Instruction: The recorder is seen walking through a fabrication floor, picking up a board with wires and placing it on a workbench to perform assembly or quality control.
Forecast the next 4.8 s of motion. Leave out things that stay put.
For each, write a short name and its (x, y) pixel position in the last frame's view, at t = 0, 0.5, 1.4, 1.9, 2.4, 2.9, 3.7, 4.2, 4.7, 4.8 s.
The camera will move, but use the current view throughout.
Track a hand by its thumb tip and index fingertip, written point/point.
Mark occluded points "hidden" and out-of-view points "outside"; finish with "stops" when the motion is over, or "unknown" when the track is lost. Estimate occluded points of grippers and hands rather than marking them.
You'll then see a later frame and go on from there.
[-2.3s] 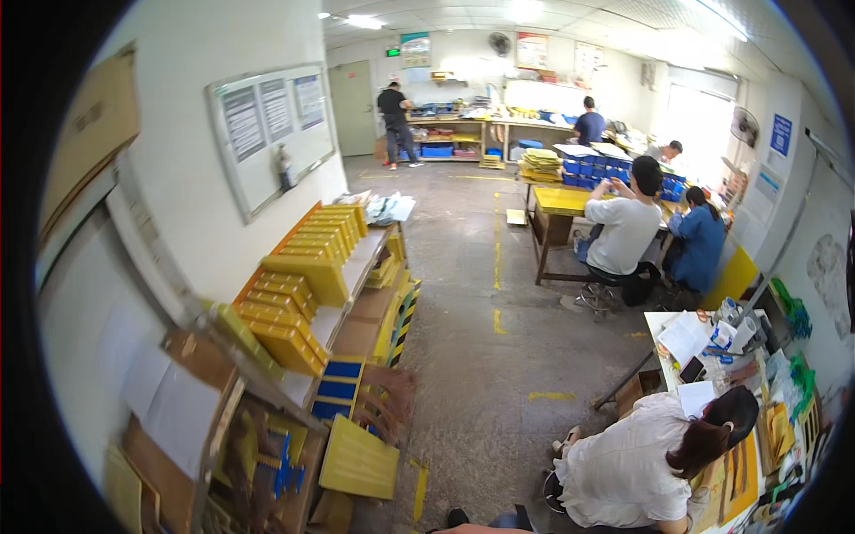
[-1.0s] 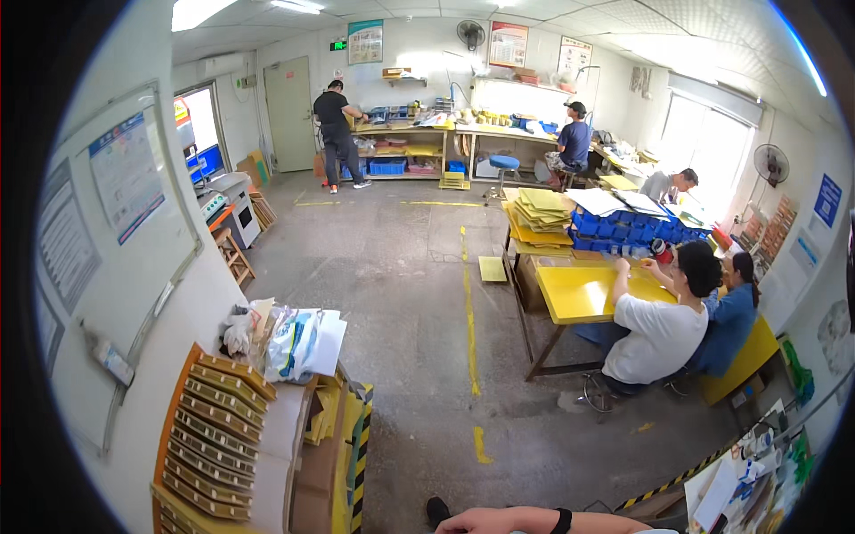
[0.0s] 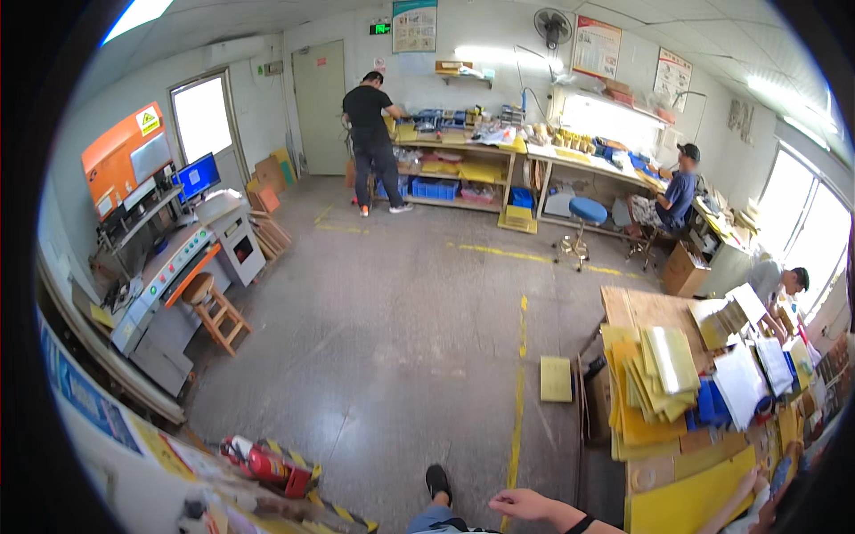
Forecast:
black walkie-talkie: hidden hidden (473, 133) (473, 133) (473, 133) (477, 146) (434, 126) (434, 100) (463, 97) (469, 98)
left hand: outside (380, 334)/(377, 340) (435, 220)/(436, 227) (435, 192)/(435, 195) (455, 151)/(457, 156) (426, 177)/(424, 182) (417, 197)/(418, 203) (435, 214)/(433, 220) (414, 195)/(412, 198) (420, 186)/(418, 189)
right hand: (492, 504)/(494, 509) (536, 397)/(542, 409) (487, 213)/(488, 221) (476, 180)/(479, 186) (478, 144)/(479, 148) (473, 145)/(474, 151) (439, 123)/(435, 131) (438, 106)/(431, 110) (460, 103)/(457, 103) (465, 102)/(463, 102)

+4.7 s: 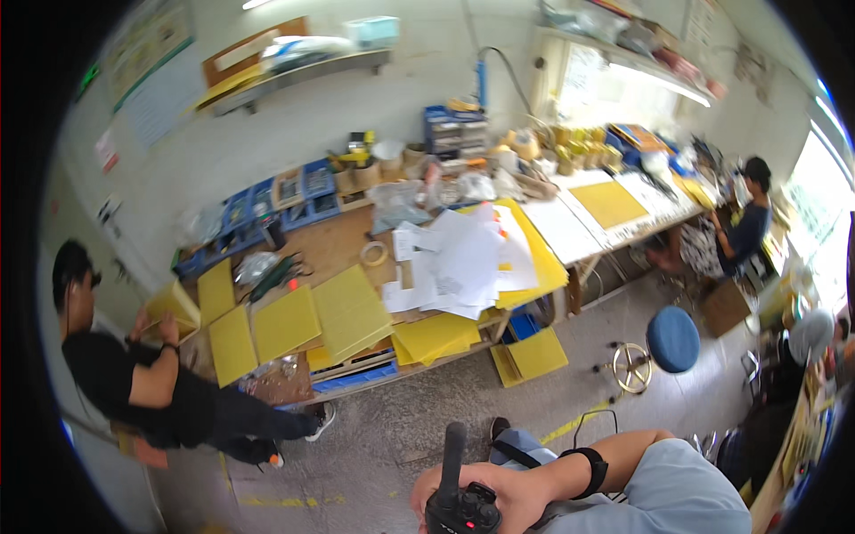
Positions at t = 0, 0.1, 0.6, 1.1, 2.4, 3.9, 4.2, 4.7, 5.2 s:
black walkie-talkie: (461, 509) (503, 480) (634, 317) (605, 253) (578, 247) (504, 195) (491, 194) (528, 255) (561, 230)
pile of white paper templates: (454, 262) (454, 262) (454, 262) (458, 262) (450, 249) (396, 265) stops
stack of large yellow sheets: (534, 260) (534, 260) (534, 260) (534, 260) (534, 260) (534, 260) (534, 260) (534, 260) (496, 263)
left hand: outside/(394, 533) (393, 522)/(391, 520) (465, 349)/(450, 311) (458, 315)/(456, 279) (500, 263)/(491, 230) (453, 255)/(445, 248) (443, 252)/(438, 251) (368, 241)/(360, 235) (461, 289)/(439, 266)
right hand: outside/(424, 511) outside/(458, 491) (655, 383)/(612, 331) (613, 302)/(577, 266) (583, 290)/(552, 259) (508, 216)/(491, 214) (499, 206)/(475, 221) (537, 265)/(527, 276) (568, 235)/(565, 247)

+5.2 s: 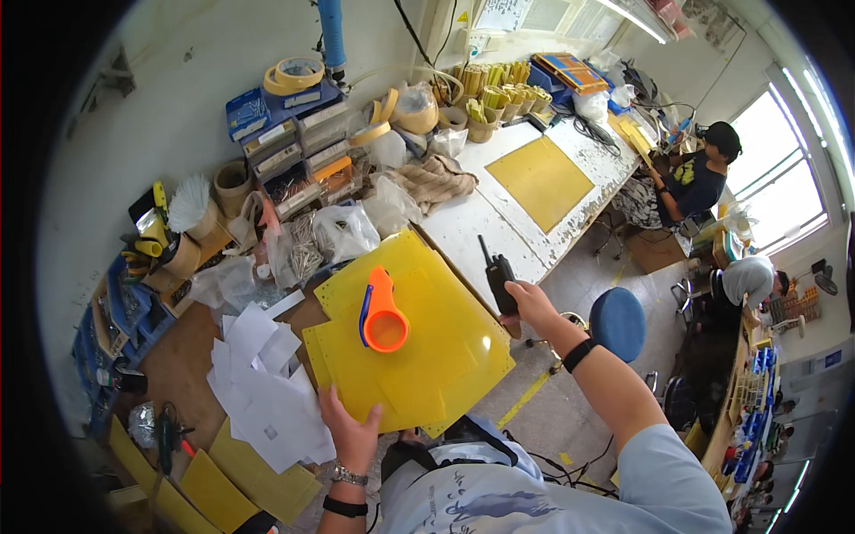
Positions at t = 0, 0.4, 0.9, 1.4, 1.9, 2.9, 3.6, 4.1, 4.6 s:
black walkie-talkie: (501, 283) (407, 253) (383, 251) (406, 225) (303, 145) (255, 82) (248, 87) stops
stack of large yellow sheets: (407, 340) (402, 348) (403, 346) (423, 332) (423, 326) (415, 335) stops
orange tape dispenser: (382, 315) (385, 312) (402, 298) (409, 293) (410, 289) (405, 293) (405, 293) (382, 299) (385, 298)
left hand: (375, 412)/(333, 388) (360, 403)/(333, 390) (386, 394)/(366, 381) (400, 389)/(374, 376) (395, 398)/(376, 388) (374, 419)/(369, 417) (397, 407)/(368, 395) (399, 372)/(382, 354) (364, 405)/(361, 399)
right hand: (510, 282)/(503, 293) (413, 249)/(407, 260) (398, 258)/(405, 256) (423, 241)/(428, 229) (322, 157)/(330, 167) (247, 106)/(267, 105) (362, 180)/(380, 181) (428, 315)/(442, 290) (523, 326)/(517, 324)

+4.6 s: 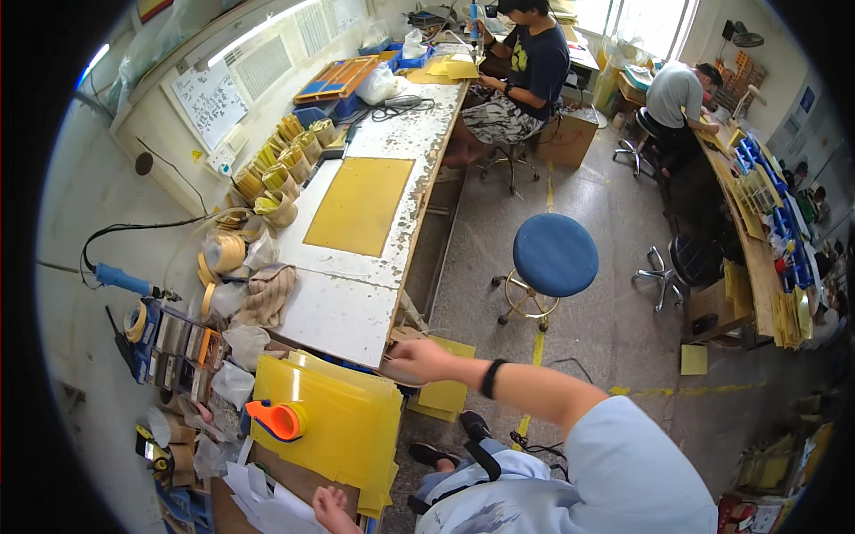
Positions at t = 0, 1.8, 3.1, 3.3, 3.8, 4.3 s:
blue rolling stool: (556, 255) (536, 256) (472, 243) (454, 233) (435, 231) (439, 245)
left hand: (323, 493)/(326, 488) (549, 470)/(550, 477) (576, 362)/(578, 372) (582, 352)/(583, 364) (617, 352)/(614, 359) (642, 377)/(640, 376)
right hand: (393, 365)/(397, 361) (569, 254)/(564, 253) (453, 225)/(434, 215) (465, 245)/(440, 232) (447, 251)/(426, 241) (496, 311)/(480, 310)

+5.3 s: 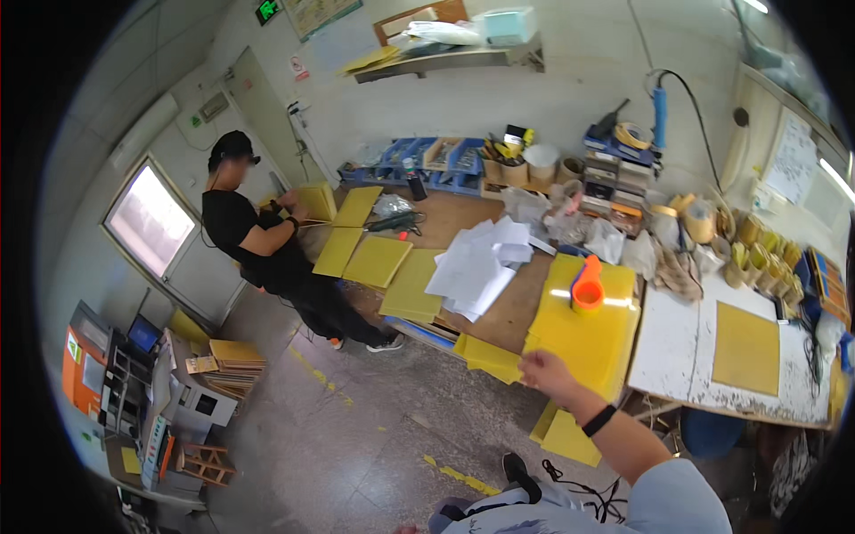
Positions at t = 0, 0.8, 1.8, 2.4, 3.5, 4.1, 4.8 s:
pile of white paper templates: (478, 266) (476, 269) (523, 255) (553, 109) (452, 30) (443, 31) (430, 32)
left hand: (413, 531)/(417, 531) (450, 297)/(448, 284) (409, 329)/(409, 331) (426, 324)/(427, 325) (396, 312)/(398, 320) (411, 295)/(414, 300) (462, 284)/(461, 278)
right hand: (518, 367)/(521, 364) (497, 299)/(506, 317) (528, 293)/(545, 277) (579, 140)/(605, 108) (456, 2)/outside (459, 89)/(477, 80) (509, 281)/(520, 276)

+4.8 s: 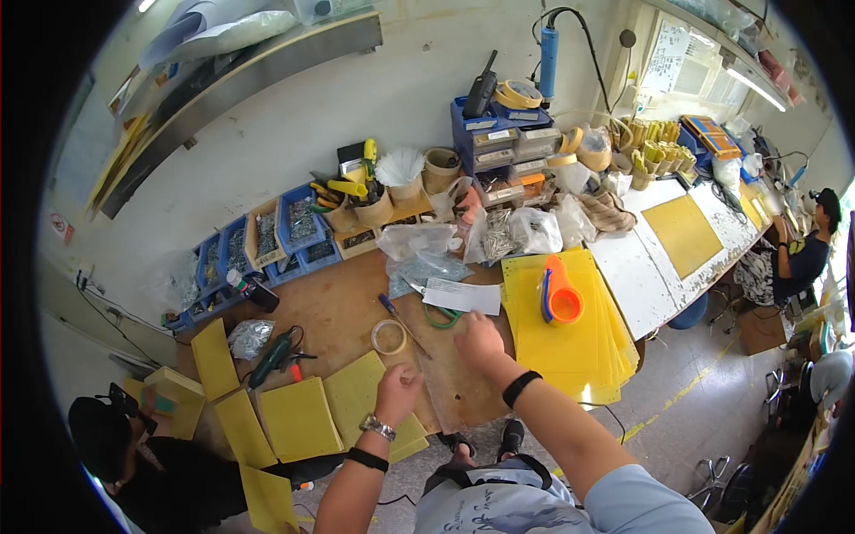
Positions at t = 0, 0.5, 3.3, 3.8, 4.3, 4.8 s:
white paper slip: (461, 296) (450, 303) hidden outside hidden hidden
green-handled scissors: (440, 314) (440, 314) (440, 314) (440, 314) (440, 314) (421, 316)
left hand: (422, 379)/(411, 370) (396, 425)/(395, 422) (531, 455)/(535, 447) (447, 437)/(451, 433) (437, 450)/(443, 444) (428, 449)/(432, 444)
right hand: (464, 335)/(469, 320) (482, 305)/(479, 293) unknown

